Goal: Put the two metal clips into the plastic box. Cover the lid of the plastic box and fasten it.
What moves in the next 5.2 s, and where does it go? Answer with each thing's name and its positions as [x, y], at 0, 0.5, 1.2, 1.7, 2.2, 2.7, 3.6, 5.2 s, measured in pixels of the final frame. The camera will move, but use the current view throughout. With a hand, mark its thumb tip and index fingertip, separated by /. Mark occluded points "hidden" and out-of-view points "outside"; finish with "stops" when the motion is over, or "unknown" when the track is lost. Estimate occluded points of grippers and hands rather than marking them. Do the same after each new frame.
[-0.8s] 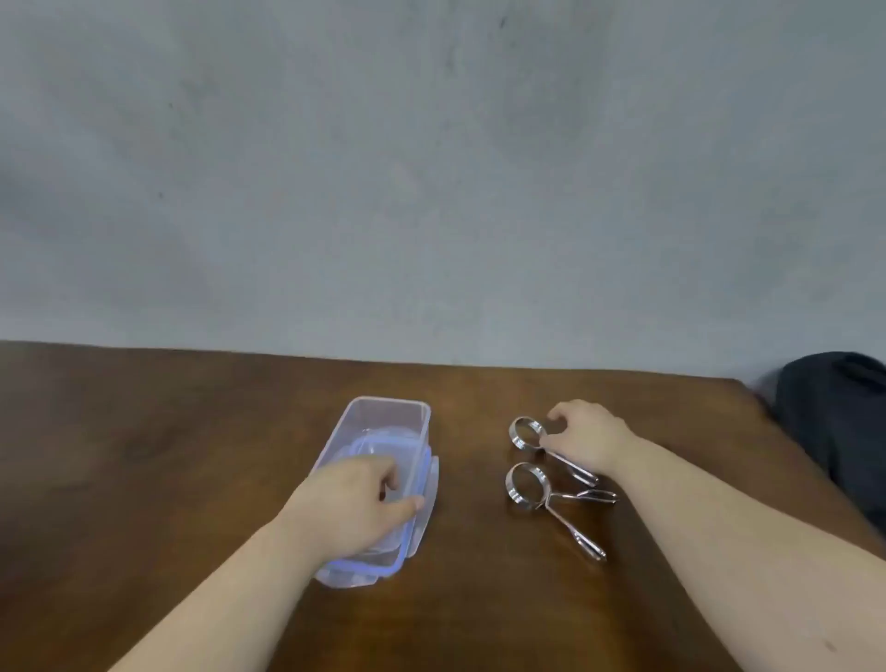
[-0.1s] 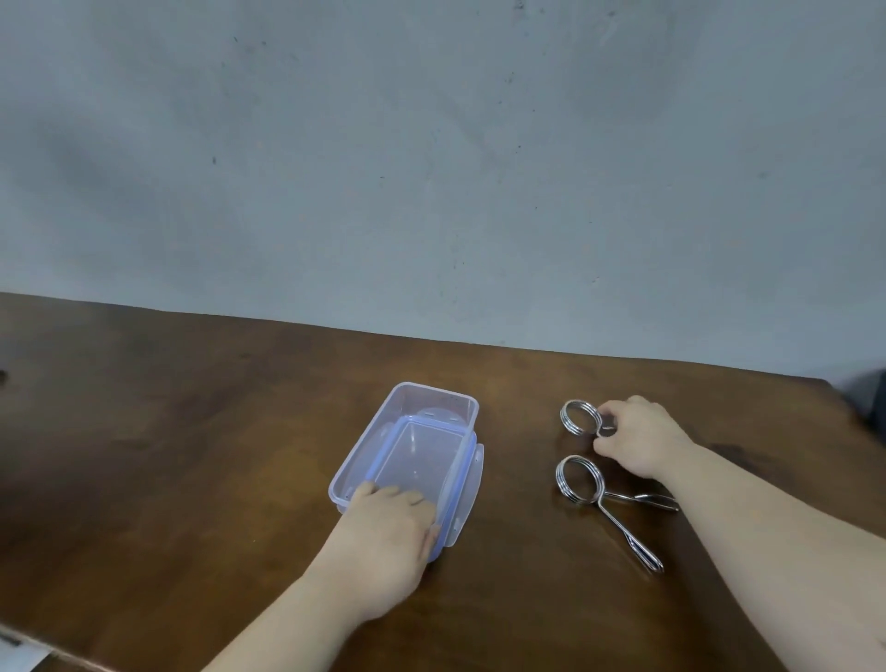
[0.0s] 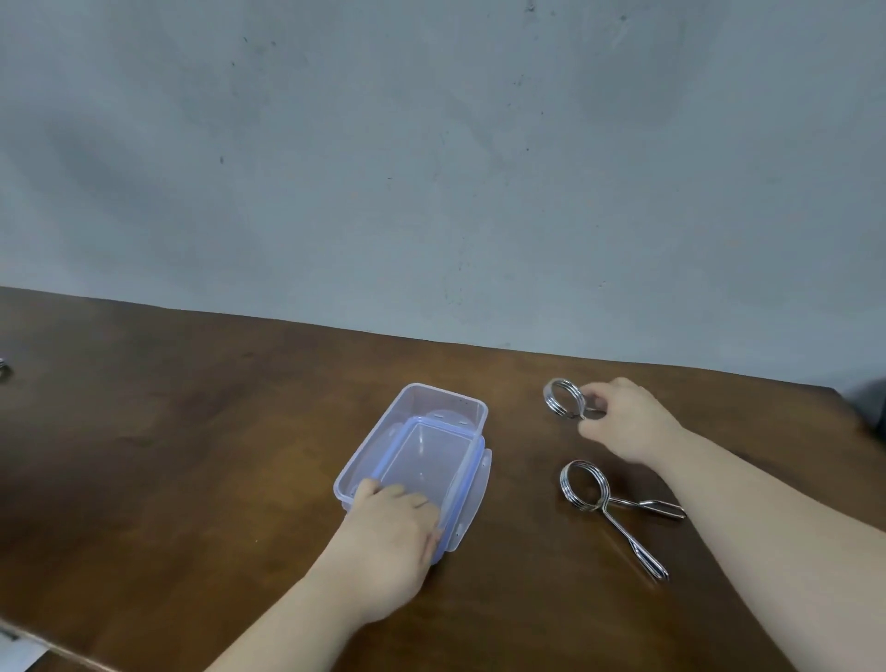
clear plastic box: [414, 463] [466, 480] [476, 478] [484, 477] [501, 481] [511, 485] [508, 485] [541, 488]
clear lid with blue rim: [433, 488] [467, 498] [466, 500] [498, 514] [498, 514] [498, 514] [498, 514] [545, 488]
metal spring clip: [581, 406] [472, 444] [450, 480] [511, 475] stops
metal spring clip: [609, 503] [609, 503] [609, 503] [609, 503] [657, 481] [504, 480] [538, 473] [538, 473]
left hand: [440, 513]/[425, 538] [406, 526]/[401, 533] [399, 514]/[403, 525] [425, 512]/[407, 527] [449, 508]/[461, 527] [449, 518]/[431, 525] [458, 529]/[424, 451] [421, 403]/[434, 435]
right hand: [582, 429]/[571, 409] [489, 448]/[482, 448] [444, 486]/[443, 465] [606, 520]/[623, 455] [667, 517]/[650, 489] [522, 498]/[532, 491] [526, 515]/[561, 528] [626, 472]/[621, 489]

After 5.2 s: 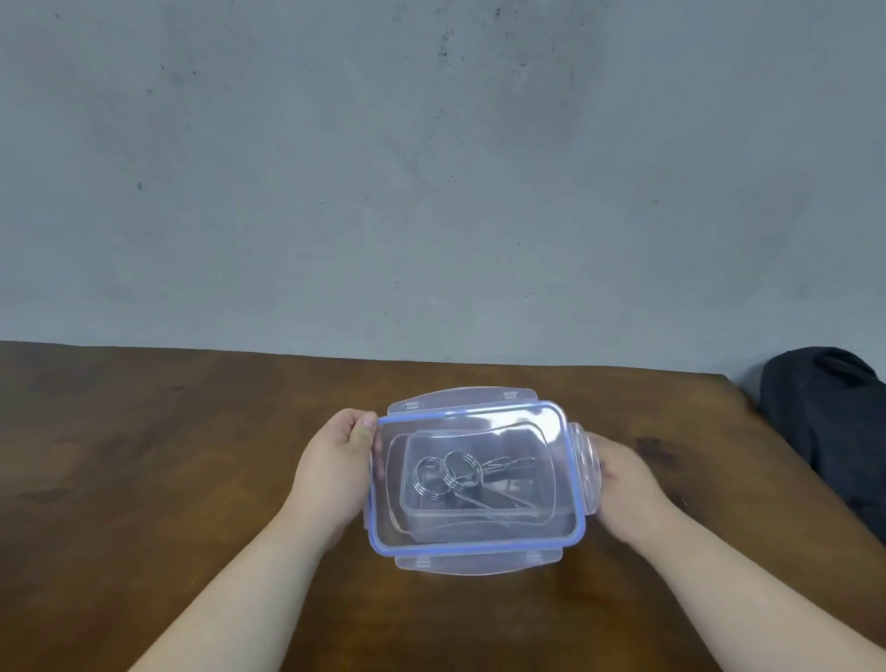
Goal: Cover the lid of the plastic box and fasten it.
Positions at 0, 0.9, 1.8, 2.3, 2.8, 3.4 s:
clear plastic box: [471, 488] [471, 488] [487, 483] stops
clear lid with blue rim: [475, 479] [488, 463] stops
left hand: [360, 416]/[375, 446] [405, 440]/[422, 453] [400, 440]/[409, 448] [417, 437]/[426, 432] [439, 428]/[430, 407] [458, 531]/[471, 423]
right hand: [553, 462]/[548, 477] [552, 432]/[541, 434] [552, 423]/[549, 442] [546, 423]/[529, 414] [535, 441]/[520, 421] [518, 532]/[492, 420]

